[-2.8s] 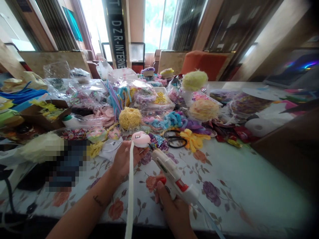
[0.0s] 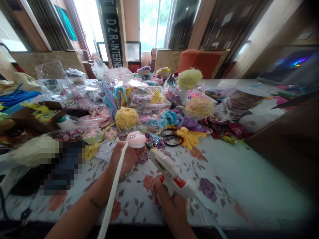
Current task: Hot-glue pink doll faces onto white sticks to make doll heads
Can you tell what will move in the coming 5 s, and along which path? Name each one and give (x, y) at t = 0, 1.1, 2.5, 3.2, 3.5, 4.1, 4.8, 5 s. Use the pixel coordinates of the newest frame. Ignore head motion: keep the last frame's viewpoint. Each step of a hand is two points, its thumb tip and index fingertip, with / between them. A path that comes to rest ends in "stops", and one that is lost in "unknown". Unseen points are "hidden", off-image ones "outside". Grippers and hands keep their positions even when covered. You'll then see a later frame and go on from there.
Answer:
white hot glue gun with red trigger: (173, 176) (173, 176) (238, 154) (242, 157) stops
right hand: (154, 180)/(155, 197) (154, 179)/(150, 186) (231, 164)/(232, 166) (137, 167)/(147, 162) (147, 152)/(150, 156) (151, 153)/(151, 157) (152, 152)/(153, 156) (153, 151)/(153, 156)

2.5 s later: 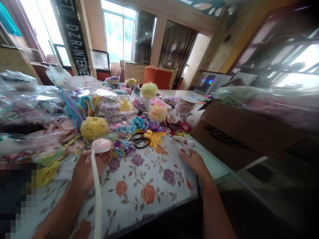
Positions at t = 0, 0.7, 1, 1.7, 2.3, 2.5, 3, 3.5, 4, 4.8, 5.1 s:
pink doll face with white pipe-cleaner stick: (101, 145) (104, 145) (103, 145) (106, 148) (108, 149) (108, 150) (108, 151) (108, 154) (108, 157) (109, 161) (108, 169)
left hand: (95, 149)/(102, 140) (98, 149)/(103, 139) (99, 148)/(101, 140) (100, 150)/(103, 139) (100, 151)/(107, 140) (101, 151)/(108, 141) (101, 153)/(109, 141) (99, 155)/(109, 142) (99, 156)/(110, 145) (99, 159)/(112, 152) (98, 164)/(115, 159)
right hand: (182, 152)/(183, 154) (106, 172)/(116, 166) (116, 157)/(119, 160) (120, 157)/(121, 161) (122, 155)/(123, 159) (122, 155)/(122, 159) (123, 155)/(123, 158) (123, 156)/(122, 159) (121, 156)/(123, 159) (122, 159)/(122, 157) (121, 165)/(115, 155)

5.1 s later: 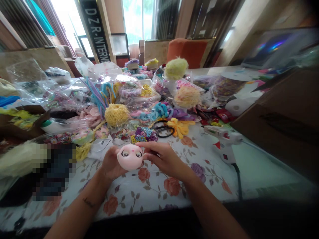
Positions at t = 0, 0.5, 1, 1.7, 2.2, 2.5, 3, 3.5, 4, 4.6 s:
pink doll face with white pipe-cleaner stick: (130, 157) (131, 157) (130, 156) (134, 146) (136, 140) (136, 137) (135, 137) (133, 138) (133, 139) (135, 140)
left hand: (120, 151)/(136, 147) (121, 152)/(138, 149) (121, 151)/(136, 143) (124, 142)/(124, 142) (123, 137)/(125, 135) (127, 140)/(130, 134) (137, 145)/(132, 133) (132, 142)/(131, 134) (129, 141)/(133, 133) (130, 141)/(135, 133)
right hand: (143, 155)/(136, 144) (142, 154)/(134, 146) (141, 154)/(134, 146) (143, 147)/(139, 139) (144, 143)/(141, 136) (144, 141)/(143, 138) (141, 142)/(140, 139) (140, 144)/(139, 139) (139, 145)/(141, 149) (139, 145)/(141, 138)

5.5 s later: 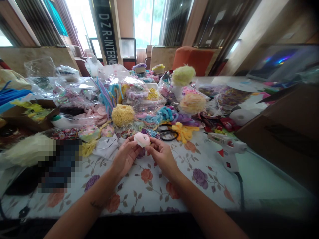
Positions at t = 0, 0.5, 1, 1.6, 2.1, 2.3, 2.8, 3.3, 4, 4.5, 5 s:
pink doll face with white pipe-cleaner stick: (142, 140) (141, 140) (137, 138) (139, 138) (140, 139) (141, 140) (139, 139) (139, 138) (139, 139) (135, 137) (135, 137)
white hot glue gun with red trigger: (229, 147) (229, 147) (229, 147) (229, 147) (229, 147) (229, 147) (229, 147) (229, 147) (229, 147) (229, 147) (239, 153)
left hand: (137, 140)/(138, 135) (140, 144)/(137, 136) (137, 142)/(132, 134) (139, 142)/(133, 135) (139, 143)/(135, 136) (138, 143)/(135, 137) (136, 141)/(133, 137) (137, 141)/(132, 136) (137, 142)/(133, 134) (132, 139)/(132, 132) (132, 138)/(131, 130)
right hand: (145, 145)/(145, 137) (145, 145)/(145, 136) (144, 147)/(145, 149) (146, 148)/(146, 153) (146, 149)/(147, 153) (147, 149)/(147, 153) (146, 149)/(145, 153) (146, 150)/(146, 154) (143, 157)/(145, 160) (240, 159)/(246, 160) (219, 157)/(218, 163)

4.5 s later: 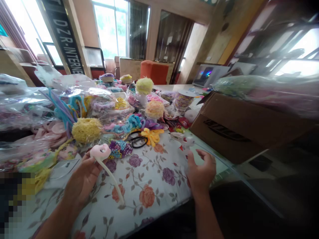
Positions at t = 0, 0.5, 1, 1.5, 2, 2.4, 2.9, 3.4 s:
white hot glue gun with red trigger: (183, 141) (190, 146) (130, 173) (129, 174) (129, 174) (131, 174) (132, 173) (133, 173)
right hand: (190, 151)/(194, 150) (178, 153)/(179, 158) (118, 185)/(117, 187) (117, 185)/(117, 192) (116, 184)/(120, 199) (118, 183)/(122, 199) (119, 183)/(118, 192) (120, 184)/(124, 204)

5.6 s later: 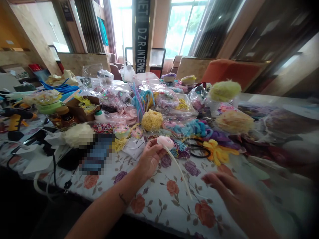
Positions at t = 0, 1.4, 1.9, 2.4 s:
pink doll face with white pipe-cleaner stick: (165, 143) (169, 145) (171, 148) (170, 149)
left hand: (162, 144)/(158, 139) (165, 147)/(163, 141) (165, 147)/(166, 141) (165, 147)/(168, 141)
right hand: (200, 171)/(200, 177) (180, 159)/(178, 163) stops

